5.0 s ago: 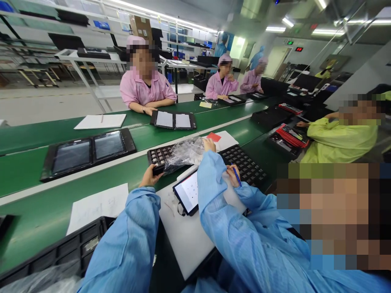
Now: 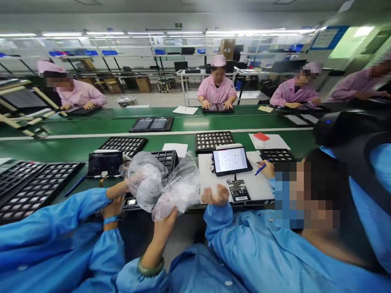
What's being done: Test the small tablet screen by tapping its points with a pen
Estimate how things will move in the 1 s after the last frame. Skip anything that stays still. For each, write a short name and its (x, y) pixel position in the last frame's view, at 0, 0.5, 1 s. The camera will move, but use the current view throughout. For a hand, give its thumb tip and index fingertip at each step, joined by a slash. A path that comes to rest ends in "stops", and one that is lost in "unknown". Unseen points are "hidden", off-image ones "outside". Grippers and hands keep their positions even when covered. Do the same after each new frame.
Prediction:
crumpled clear plastic wrap: (180, 187) (173, 186) (167, 185)
translucent bag of plastic scraps: (145, 179) (149, 182) (151, 185)

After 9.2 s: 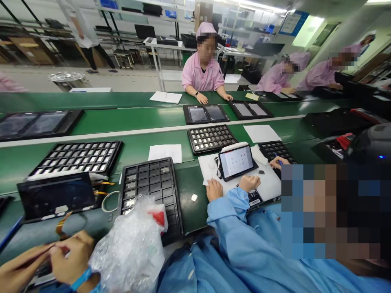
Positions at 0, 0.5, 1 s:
translucent bag of plastic scraps: (131, 248) (139, 214) (157, 185)
small red sheet: (158, 217) (161, 197) (172, 182)
right hand: (204, 185)/(206, 181) (164, 196)/(166, 193) (220, 134)/(220, 134)

